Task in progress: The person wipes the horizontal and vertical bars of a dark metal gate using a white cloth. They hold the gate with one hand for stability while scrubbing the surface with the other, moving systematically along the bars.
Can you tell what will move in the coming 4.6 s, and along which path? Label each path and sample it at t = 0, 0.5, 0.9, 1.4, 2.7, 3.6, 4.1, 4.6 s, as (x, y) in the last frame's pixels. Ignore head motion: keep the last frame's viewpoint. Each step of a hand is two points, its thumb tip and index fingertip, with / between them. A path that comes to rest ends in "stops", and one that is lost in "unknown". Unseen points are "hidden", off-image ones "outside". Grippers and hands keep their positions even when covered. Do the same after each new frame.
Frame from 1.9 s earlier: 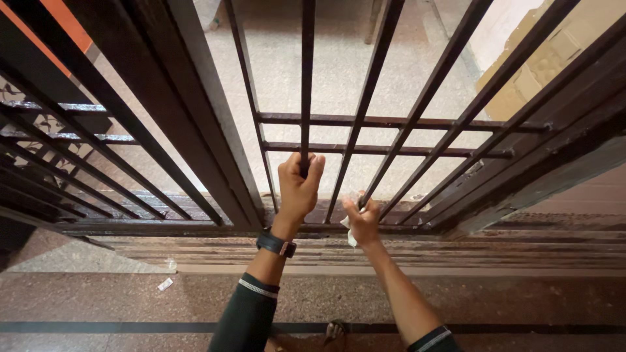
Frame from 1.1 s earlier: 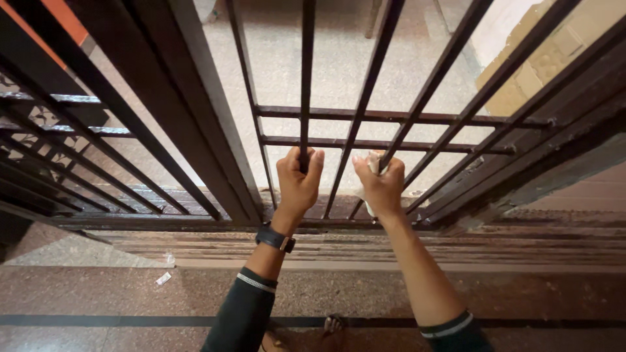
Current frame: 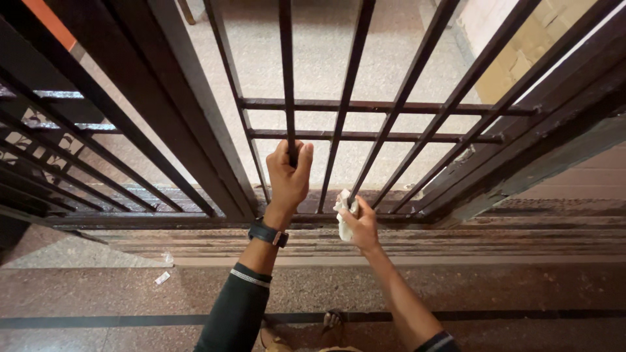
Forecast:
white cloth: (345, 213) (412, 205) (408, 177) (391, 184) (395, 184) (402, 195) (405, 226) (375, 207)
right hand: (341, 210)/(341, 198) (428, 208)/(429, 192) (410, 172)/(429, 147) (381, 182)/(389, 165) (389, 193)/(391, 167) (394, 196)/(407, 174) (403, 233)/(414, 227) (373, 227)/(376, 221)

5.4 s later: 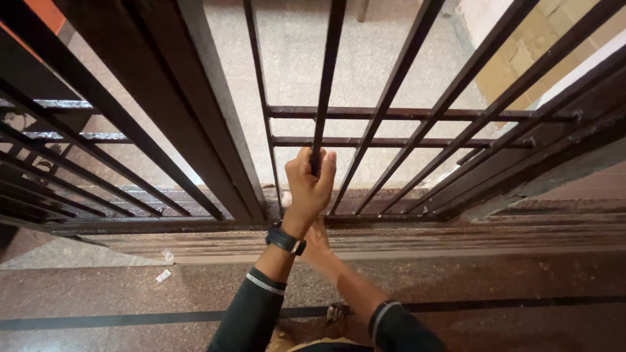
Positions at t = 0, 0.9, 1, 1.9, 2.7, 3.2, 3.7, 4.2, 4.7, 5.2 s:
white cloth: (288, 199) (399, 202) (390, 200) hidden (479, 177) (478, 180) (461, 180) (401, 225) (472, 173) (416, 210)
left hand: (332, 151)/(323, 163) (327, 150)/(319, 162) (328, 151)/(320, 164) (327, 153)/(319, 165) (291, 147)/(284, 162) (282, 151)/(278, 166) (279, 153)/(275, 169) (277, 151)/(275, 165) (274, 156)/(272, 170) (274, 155)/(272, 169)
right hand: (290, 236)/(290, 217) (382, 228)/(397, 202) (374, 230)/(391, 201) (308, 241)/(299, 230) (464, 177)/(500, 149) (479, 172)/(505, 145) (481, 170)/(472, 163) (410, 219)/(412, 207) (474, 160)/(486, 150) (417, 201)/(426, 198)

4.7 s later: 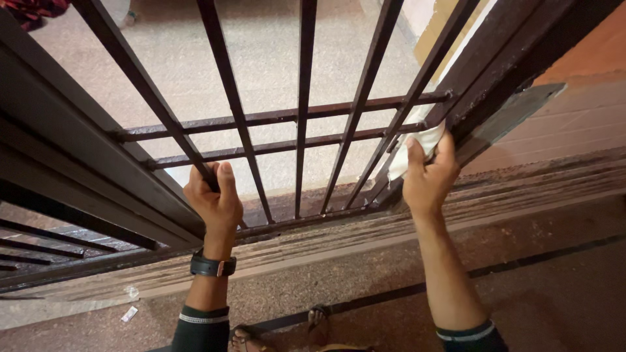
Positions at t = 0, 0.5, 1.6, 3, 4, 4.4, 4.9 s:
white cloth: (413, 150) (376, 193) (404, 150) (368, 171) (354, 220) (337, 188) (330, 181)
right hand: (412, 138)/(421, 127) (375, 185)/(383, 181) (403, 148)/(407, 143) (376, 155)/(380, 147) (354, 214)/(360, 205) (337, 178)/(341, 157) (333, 161)/(333, 156)

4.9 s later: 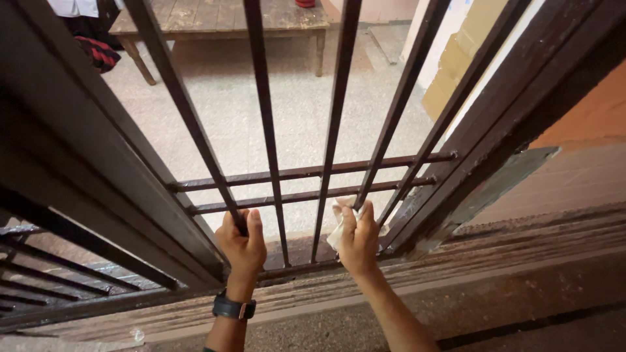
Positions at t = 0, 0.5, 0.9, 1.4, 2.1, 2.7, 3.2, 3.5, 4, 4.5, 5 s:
white cloth: (344, 227) (337, 251) (344, 242) (347, 219) (352, 260) (316, 222) (314, 250) (324, 240) (321, 213) stops
left hand: (254, 208)/(252, 221) (261, 206)/(258, 219) (261, 207)/(257, 222) (261, 208)/(258, 222) (263, 208)/(260, 222) stops
right hand: (347, 208)/(347, 203) (340, 239)/(338, 233) (344, 228)/(341, 224) (349, 207)/(348, 202) (356, 257)/(356, 247) (316, 206)/(308, 208) (313, 248)/(306, 240) (323, 246)/(320, 216) (306, 210)/(315, 215) stops

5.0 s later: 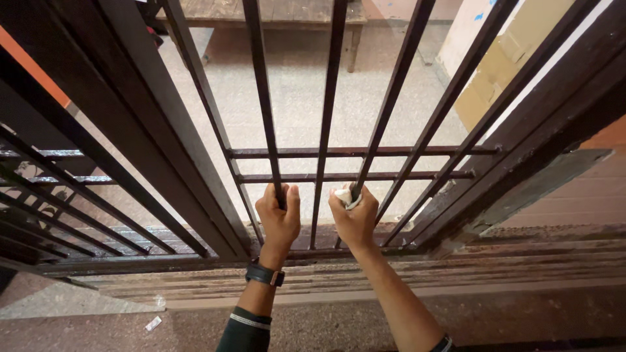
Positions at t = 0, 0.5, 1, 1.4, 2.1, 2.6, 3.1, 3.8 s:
white cloth: (346, 197) (338, 215) (349, 199) (336, 230) (350, 245) (219, 223) (260, 155) (275, 226)
left hand: (294, 184)/(289, 197) (293, 185)/(288, 198) (295, 184)/(289, 197) (296, 184)/(290, 197) (341, 260)/(325, 233) (234, 223)/(220, 225) (277, 162)/(255, 135) (290, 232)/(279, 213)
right hand: (332, 192)/(340, 199) (328, 214)/(334, 221) (332, 196)/(342, 202) (324, 226)/(333, 228) (360, 247)/(358, 238) (406, 218)/(435, 205) (401, 199)/(402, 201) (402, 197)/(406, 197)

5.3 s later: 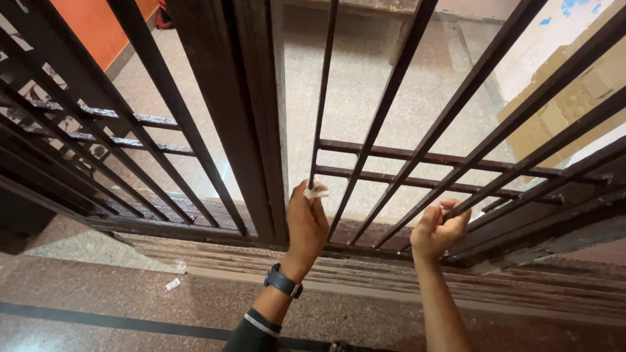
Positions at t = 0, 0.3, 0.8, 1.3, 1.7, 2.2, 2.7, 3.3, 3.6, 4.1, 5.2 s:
white cloth: (315, 192) (312, 205) (307, 216) (319, 146) (313, 190) (306, 221) (320, 151) (309, 217) (310, 212) (326, 137) (304, 217)
left hand: (317, 194)/(315, 180) (312, 207)/(312, 196) (308, 218)/(306, 203) (317, 156)/(311, 125) (314, 193)/(309, 172) (320, 225)/(301, 203) (344, 167)/(300, 123) (316, 221)/(303, 201) (320, 218)/(309, 198) (353, 157)/(308, 96) (308, 222)/(302, 197)

